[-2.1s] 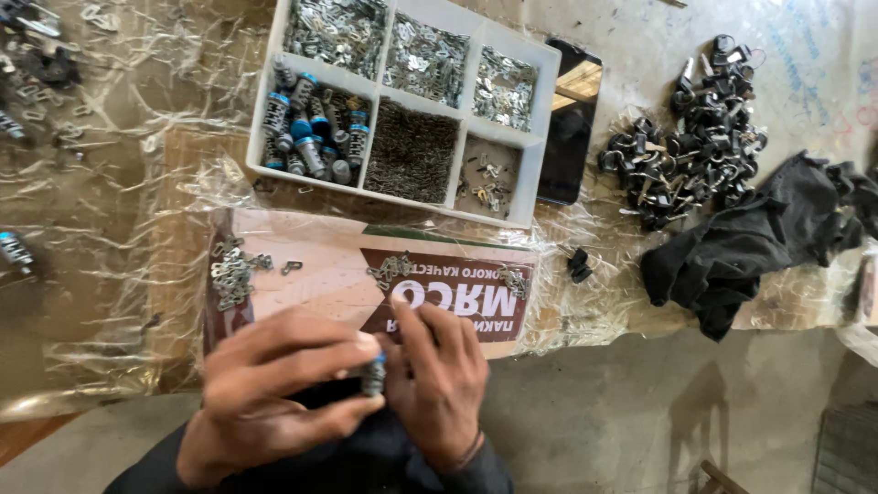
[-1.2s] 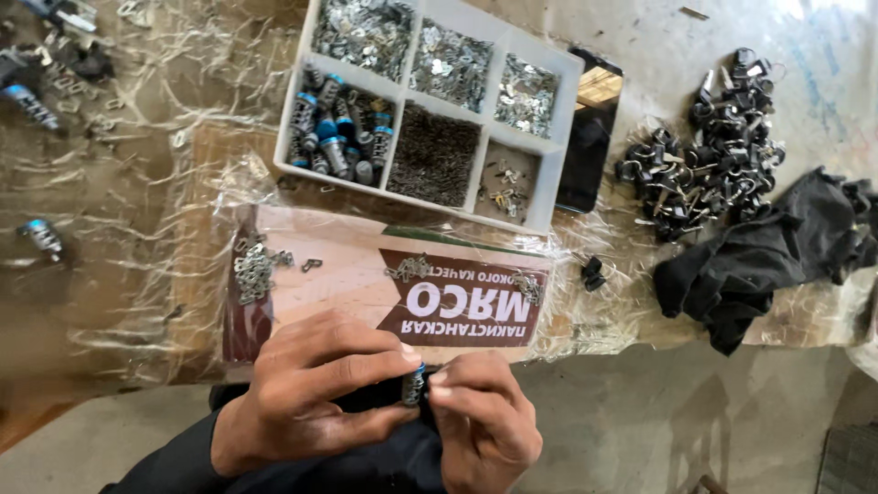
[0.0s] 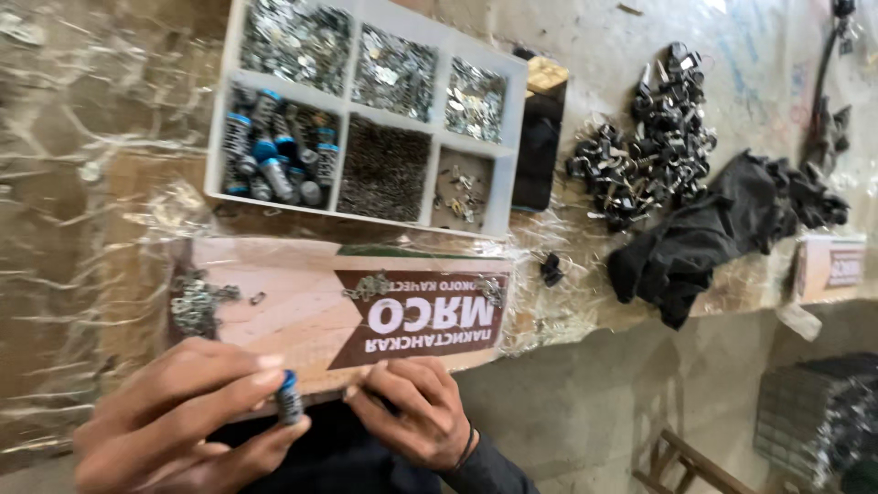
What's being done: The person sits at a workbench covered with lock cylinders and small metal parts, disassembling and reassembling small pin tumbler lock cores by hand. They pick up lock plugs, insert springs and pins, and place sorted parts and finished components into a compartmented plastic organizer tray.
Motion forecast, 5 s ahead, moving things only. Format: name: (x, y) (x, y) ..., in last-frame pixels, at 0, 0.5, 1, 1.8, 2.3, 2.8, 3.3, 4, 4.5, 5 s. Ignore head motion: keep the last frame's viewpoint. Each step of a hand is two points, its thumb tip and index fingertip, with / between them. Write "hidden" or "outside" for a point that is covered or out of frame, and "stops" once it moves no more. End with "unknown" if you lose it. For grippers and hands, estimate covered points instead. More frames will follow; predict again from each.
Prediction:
grey lock plug with blue cap: (288, 397) (366, 402) (375, 393) (391, 408) (405, 406) (399, 413) (393, 406) (395, 363) (401, 355) (400, 373)
black-headed keys on a ring: (550, 269) (550, 269) (550, 269) (550, 269) (550, 269) (550, 269) (550, 269) (550, 269) (498, 372) (421, 367)
left hand: (298, 417)/(267, 368) (374, 418)/(359, 373) (368, 408)/(366, 374) (388, 422)/(387, 376) (398, 430)/(401, 378) (399, 436)/(393, 384) (392, 424)/(395, 372) (361, 371)/(385, 352) (390, 365)/(396, 340) (381, 382)/(390, 360)
right hand: (355, 407)/(341, 386) (373, 410)/(397, 406) (385, 408)/(383, 401) (382, 370)/(438, 310) (440, 386)/(447, 375) (403, 419)/(419, 412) (417, 408)/(445, 378) (526, 294)/(546, 278) (501, 360)/(507, 338) (410, 374)/(417, 349)

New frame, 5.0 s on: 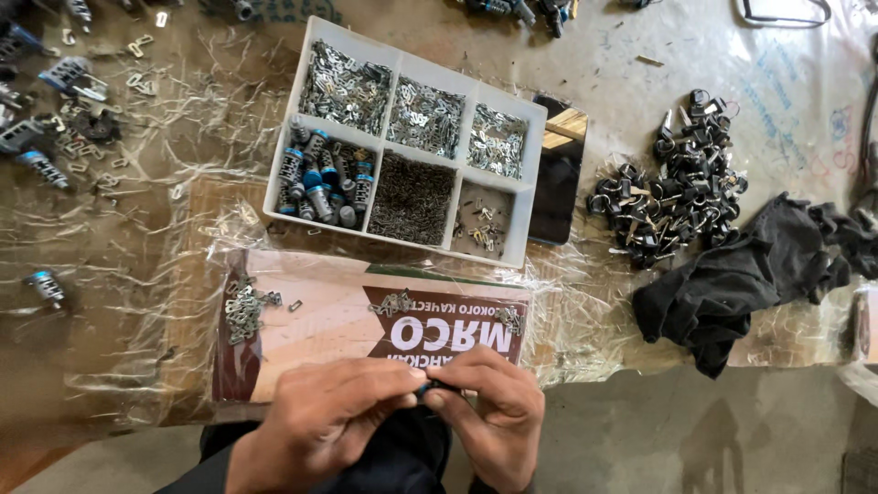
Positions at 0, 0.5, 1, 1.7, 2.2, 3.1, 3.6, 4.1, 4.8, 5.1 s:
black-headed keys on a ring: hidden hidden hidden (623, 171) (519, 335) (435, 367) (444, 365) (605, 292) (586, 296) (586, 296)
grey lock plug with blue cap: hidden hidden hidden hidden hidden hidden hidden hidden (299, 212) (442, 342)
left hand: (400, 399)/(409, 376) (387, 397)/(392, 376) (357, 363)/(346, 339) (349, 347)/(342, 334) (391, 378)/(390, 339) (400, 381)/(413, 351) (408, 374)/(414, 357) (270, 204)/(277, 177) (306, 245)/(299, 203) (436, 363)/(438, 326)
right hand: (428, 396)/(436, 371) (431, 396)/(431, 376) (548, 241)/(564, 167) (625, 170)/(635, 162) (521, 335)/(534, 306) (435, 368)/(463, 369) (443, 375)/(465, 352) (608, 288)/(614, 280) (613, 377)/(603, 353) (455, 353)/(449, 333)

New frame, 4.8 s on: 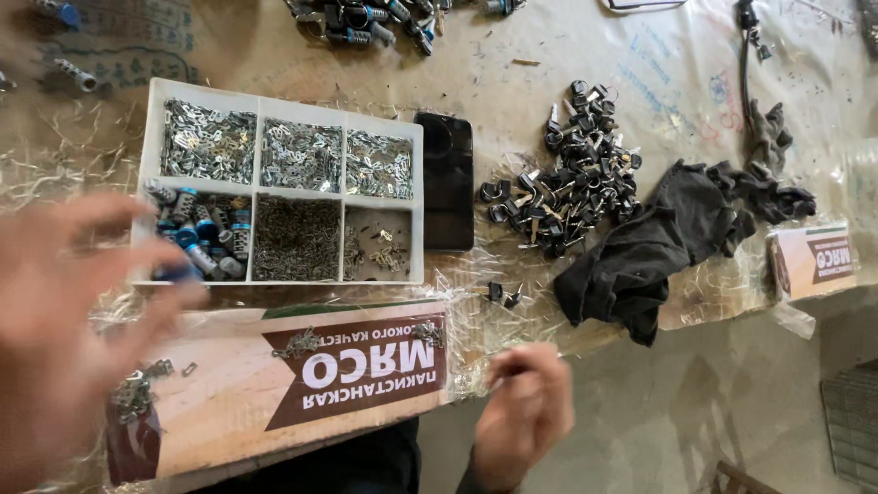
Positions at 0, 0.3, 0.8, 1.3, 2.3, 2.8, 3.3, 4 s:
grey lock plug with blue cap: (178, 272) (350, 372) (349, 350) (283, 274) (291, 248) (295, 252) (295, 253) (304, 260)
left hand: (192, 303)/(177, 262) (339, 396)/(334, 358) (333, 380)/(336, 327) (291, 297)/(280, 243) (293, 269)/(276, 226) (295, 272)/(275, 230) (297, 278)/(275, 230) (310, 280)/(282, 239)
right hand: (527, 370)/(519, 348) (369, 379)/(367, 358) (364, 353)/(372, 328) (344, 267)/(352, 242) (319, 249)/(325, 243) (323, 251)/(324, 247) (345, 245)/(344, 231) (350, 253)/(358, 240)

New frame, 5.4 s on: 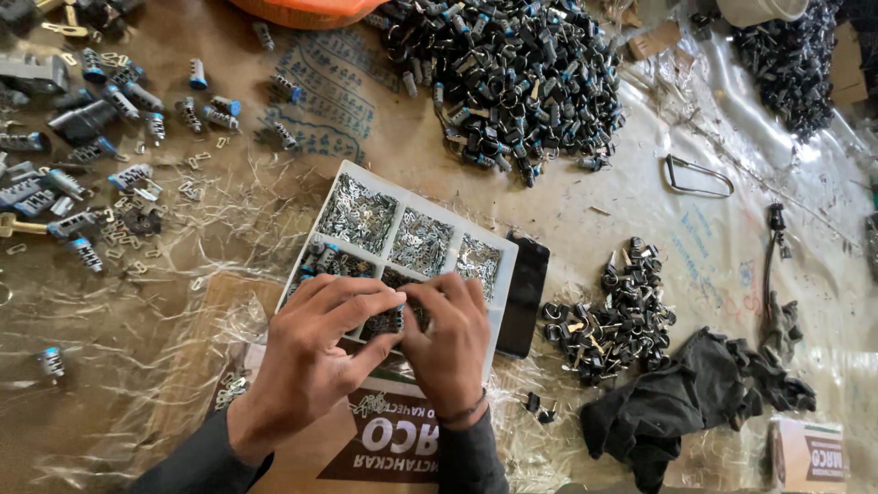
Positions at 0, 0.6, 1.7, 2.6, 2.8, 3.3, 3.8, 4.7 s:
left hand: (389, 336)/(395, 295) (387, 335)/(394, 295) (391, 338)/(392, 296) (393, 338)/(395, 303) (395, 346)/(399, 308) (397, 346)/(397, 305) (391, 336)/(396, 293) (401, 342)/(412, 302)
right hand: (402, 312)/(406, 294) (412, 314)/(414, 318) (424, 296)/(430, 284) (414, 320)/(407, 319) (425, 320)/(418, 324) (419, 327)/(413, 329) (403, 311)/(412, 294) (422, 327)/(425, 321)

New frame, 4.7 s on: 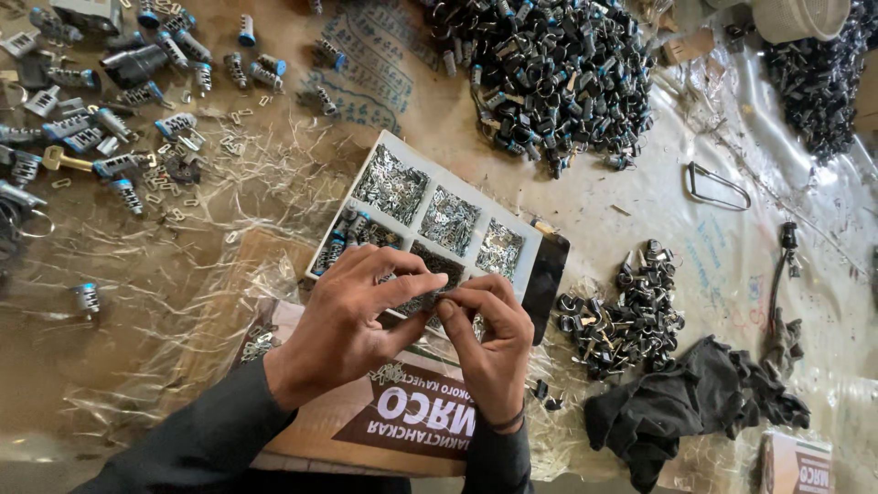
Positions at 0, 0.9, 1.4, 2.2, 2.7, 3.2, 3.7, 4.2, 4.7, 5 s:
grey lock plug with blue cap: (432, 299) (432, 306) (431, 300) (425, 290) (424, 293) (426, 291) (427, 298) (425, 299) (410, 346) (398, 342)
left hand: (423, 317)/(439, 278) (420, 319)/(443, 281) (425, 320)/(436, 277) (417, 313)/(426, 267) (417, 311)/(428, 269) (420, 311)/(425, 269) (422, 315)/(430, 276) (421, 317)/(431, 276) (395, 360)/(414, 317) (390, 372)/(408, 312)
right hand: (443, 305)/(446, 299) (443, 313)/(441, 304) (448, 291)/(457, 282) (450, 272)/(456, 277) (448, 280)/(453, 269) (442, 299)/(441, 301) (437, 308)/(438, 301) (447, 301)/(448, 305) (410, 357)/(416, 310) (423, 400)/(458, 367)

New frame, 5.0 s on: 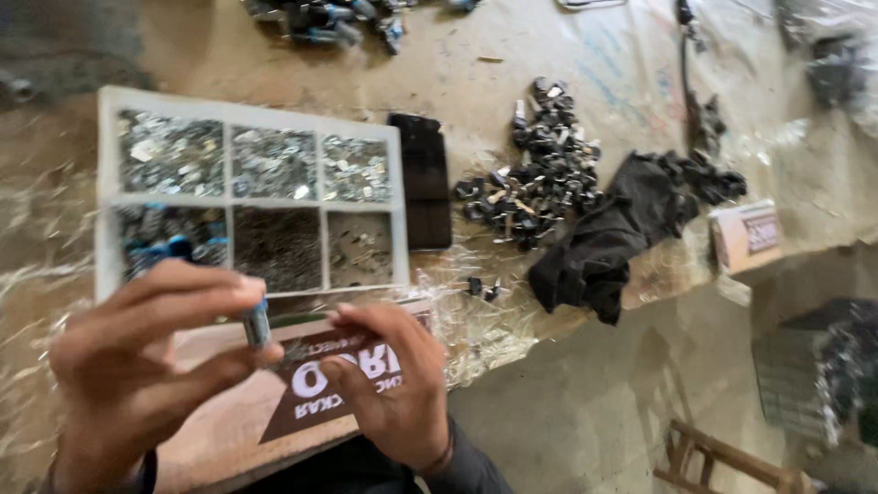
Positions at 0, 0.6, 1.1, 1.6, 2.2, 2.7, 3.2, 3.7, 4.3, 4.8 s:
grey lock plug with blue cap: (257, 322) (65, 483) (314, 463) (324, 461) (333, 458) (258, 443) (299, 455) (314, 456) (280, 469) (161, 479)
left hand: (268, 355)/(247, 286) outside/(19, 464) (308, 489)/(310, 437) (324, 486)/(313, 433) (330, 472)/(327, 430) (264, 471)/(243, 419) (301, 480)/(290, 431) (312, 482)/(302, 433) (287, 491)/(269, 447) outside/(130, 464)
right hand: (326, 361)/(348, 311) (206, 471)/(212, 382) (351, 453)/(360, 443) (348, 443)/(358, 433) (358, 452)/(364, 427) (291, 431)/(306, 365) (332, 465)/(339, 452) (366, 451)/(372, 438) (316, 437)/(317, 418) (250, 461)/(256, 410)

